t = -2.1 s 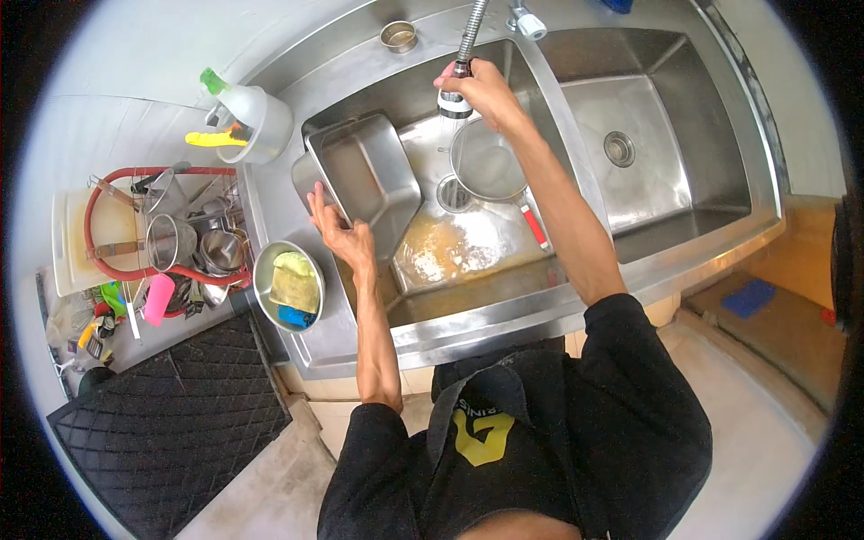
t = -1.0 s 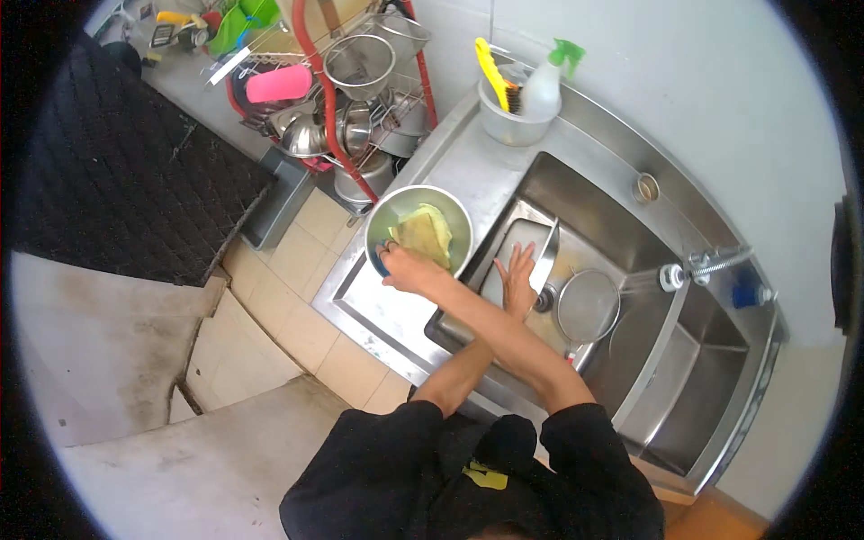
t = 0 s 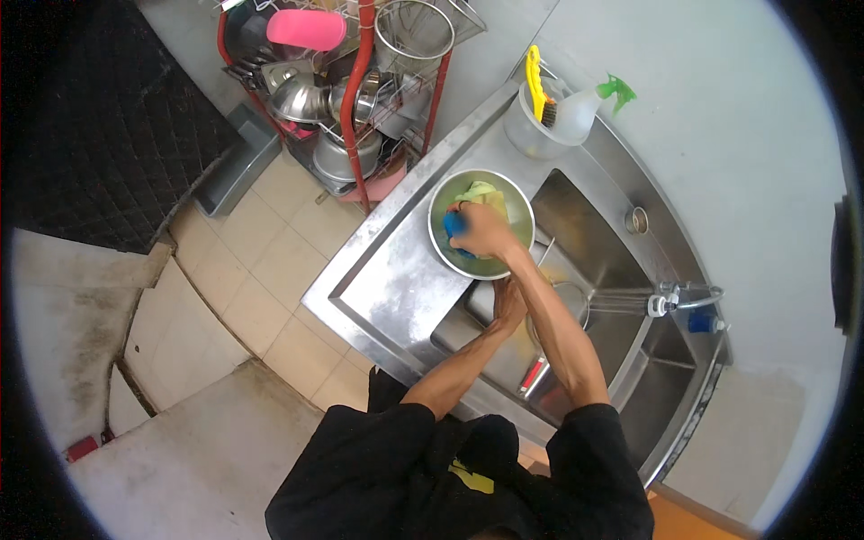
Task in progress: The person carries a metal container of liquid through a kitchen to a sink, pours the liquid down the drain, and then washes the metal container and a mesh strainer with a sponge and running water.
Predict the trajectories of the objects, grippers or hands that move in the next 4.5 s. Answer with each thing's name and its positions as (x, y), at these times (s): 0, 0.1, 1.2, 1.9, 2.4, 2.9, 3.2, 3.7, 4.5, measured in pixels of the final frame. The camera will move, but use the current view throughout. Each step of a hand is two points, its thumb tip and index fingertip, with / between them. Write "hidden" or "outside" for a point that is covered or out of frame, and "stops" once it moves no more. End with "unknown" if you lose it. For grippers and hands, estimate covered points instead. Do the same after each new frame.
blue sponge with steel wool: (456, 225) (447, 225) (523, 229) (476, 335) (473, 341) (520, 297) (509, 254) (523, 268) (517, 270)
left hand: (535, 286)/(525, 263) (531, 288)/(521, 267) (505, 286)/(500, 273) (484, 301)/(501, 264) (491, 300)/(500, 263) (484, 316)/(487, 280) (477, 323)/(481, 283) (478, 323)/(487, 281) (472, 327)/(485, 282)
right hand: (451, 244)/(447, 212) (448, 247)/(446, 215) (538, 218)/(521, 200) (479, 332)/(484, 321) (475, 338)/(483, 333) (520, 298)/(525, 295) (518, 255)/(518, 252) (521, 264)/(524, 261) (513, 259)/(513, 255)

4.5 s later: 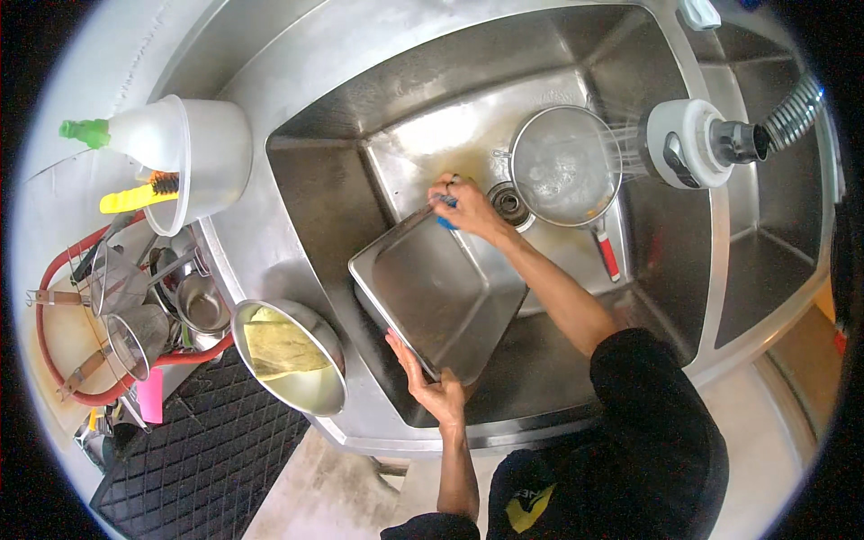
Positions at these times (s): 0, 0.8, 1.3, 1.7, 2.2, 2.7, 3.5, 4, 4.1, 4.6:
rectangular steel pan: (435, 286) (435, 283) (433, 283) (441, 279) (434, 261) (427, 260) (432, 258) (436, 264) stops
blue sponge with steel wool: (447, 211) (421, 232) (411, 237) (469, 198) (467, 219) (488, 238) (474, 252) (479, 258) (483, 207) (473, 198)
left hand: (441, 374)/(394, 337) (440, 371)/(399, 331) (440, 372)/(398, 334) (445, 370)/(403, 328) (425, 345)/(409, 291) (433, 336)/(426, 283) stops
right hand: (427, 208)/(424, 199) (408, 220)/(403, 208) (403, 225)/(398, 212) (468, 186)/(469, 181) (474, 229)/(465, 214) (499, 248)/(485, 231) (480, 259)/(468, 245) (491, 262)/(473, 251) (493, 227)/(482, 215) (477, 211)/(474, 201)

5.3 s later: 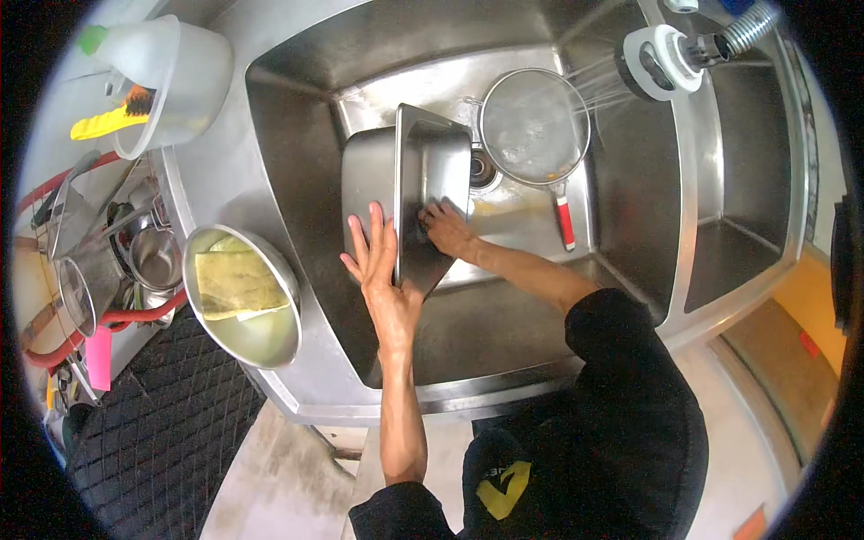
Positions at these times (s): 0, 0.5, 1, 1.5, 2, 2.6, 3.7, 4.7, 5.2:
rectangular steel pan: (408, 193) (408, 193) (408, 193) (414, 191) (412, 194) (418, 194) (436, 190) (427, 198) (429, 198)
blue sponge with steel wool: (427, 221) (425, 229) (445, 242) (444, 263) (399, 264) (394, 259) hidden (426, 306) (432, 303)
right hand: (436, 231)/(428, 220) (440, 242)/(430, 236) (444, 252)/(443, 246) (433, 270)/(436, 265) (414, 268)/(418, 262) (391, 268)/(391, 260) (389, 284)/(377, 267) (420, 300)/(417, 288) (426, 304)/(427, 288)

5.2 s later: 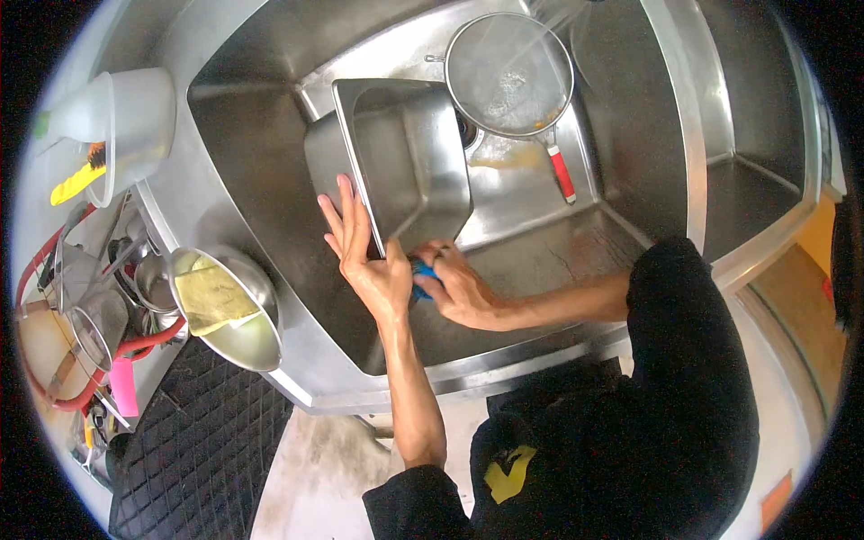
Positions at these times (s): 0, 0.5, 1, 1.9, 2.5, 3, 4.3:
rectangular steel pan: (391, 169) (392, 173) (389, 178) (364, 180) (368, 179) (376, 146) (366, 157)
blue sponge with steel wool: (424, 278) (432, 232) (435, 168) (424, 168) hidden hidden (434, 99)
left hand: (384, 239)/(365, 182) (385, 238)/(368, 178) (420, 284)/(349, 276) (299, 139)/(273, 118) (312, 71)/(300, 53) (388, 161)/(342, 110) (389, 226)/(368, 161)
right hand: (416, 279)/(417, 262) (435, 238)/(435, 221) (442, 171)/(434, 162) (435, 181)/(430, 173) (397, 252)/(386, 239) (420, 227)/(414, 219) (440, 127)/(433, 111)

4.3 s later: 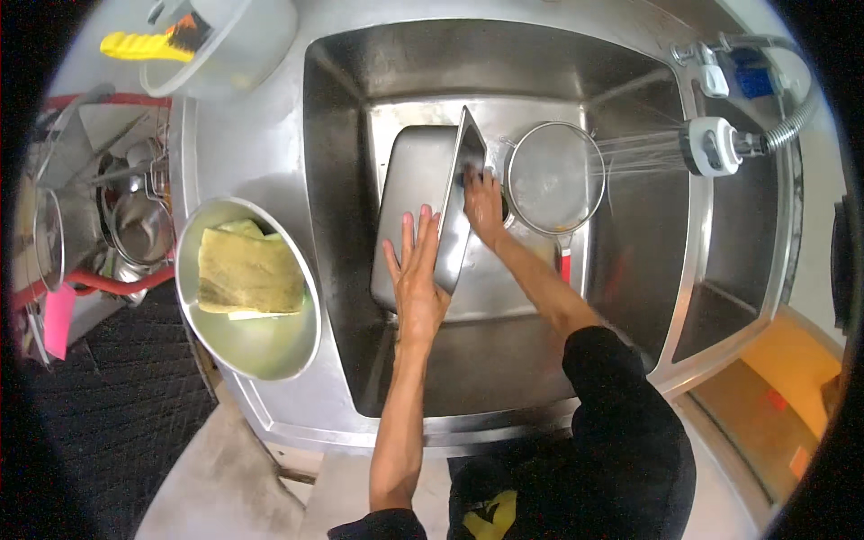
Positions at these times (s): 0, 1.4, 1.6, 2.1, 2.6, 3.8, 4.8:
rectangular steel pan: (428, 209) (431, 210) (435, 208) (439, 211) (427, 215) (429, 217) (452, 236)
blue sponge with steel wool: (471, 177) (440, 277) (424, 281) (430, 236) (458, 202) (433, 242) (423, 261)
left hand: (421, 280)/(434, 214) (414, 283)/(430, 221) (412, 285)/(426, 220) (413, 287)/(431, 223) (408, 318)/(409, 250) (407, 316)/(407, 249) (431, 177)/(421, 107)
right hand: (468, 204)/(466, 187) (438, 293)/(433, 281) (431, 289)/(425, 277) (439, 243)/(433, 236) (468, 224)/(460, 212) (443, 247)/(435, 235) (430, 273)/(429, 268)

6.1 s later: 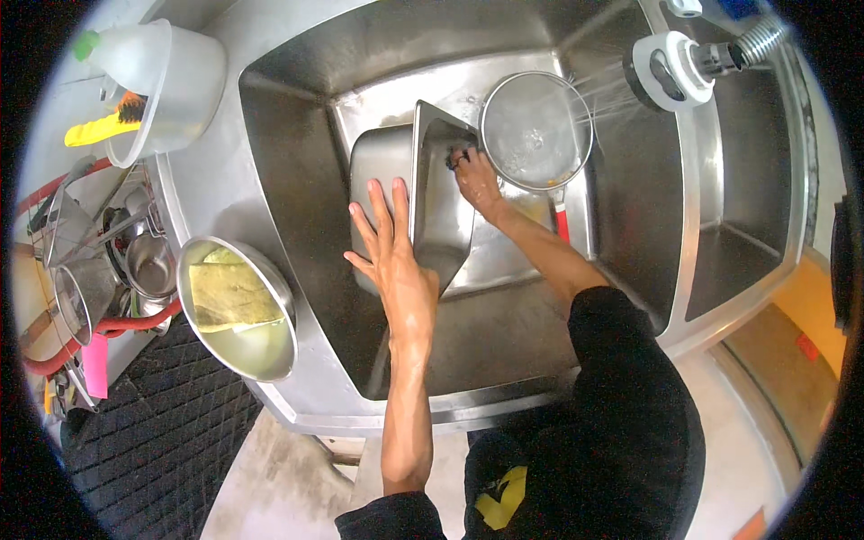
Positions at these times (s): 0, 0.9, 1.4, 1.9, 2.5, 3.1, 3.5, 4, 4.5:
rectangular steel pan: (416, 200) (401, 196) (401, 192) (406, 191) (411, 193) (405, 202) (393, 246) (418, 213) (408, 214)
blue sponge with steel wool: (456, 159) (453, 198) (458, 194) (446, 229) (447, 179) (437, 198) (422, 253) (430, 247) hidden
left hand: (405, 275)/(400, 187) (385, 265)/(388, 178) (388, 260)/(391, 173) (388, 259)/(388, 174) (390, 271)/(379, 189) (381, 303)/(367, 245) (348, 218)/(343, 175) (384, 159)/(367, 129) (400, 229)/(374, 164)
right hand: (459, 183)/(454, 170) (455, 202)/(456, 191) (468, 217)/(454, 205) (450, 246)/(441, 242) (448, 205)/(445, 198) (445, 209)/(438, 201) (431, 261)/(430, 254) (440, 253)/(436, 247) (417, 173)/(413, 167)

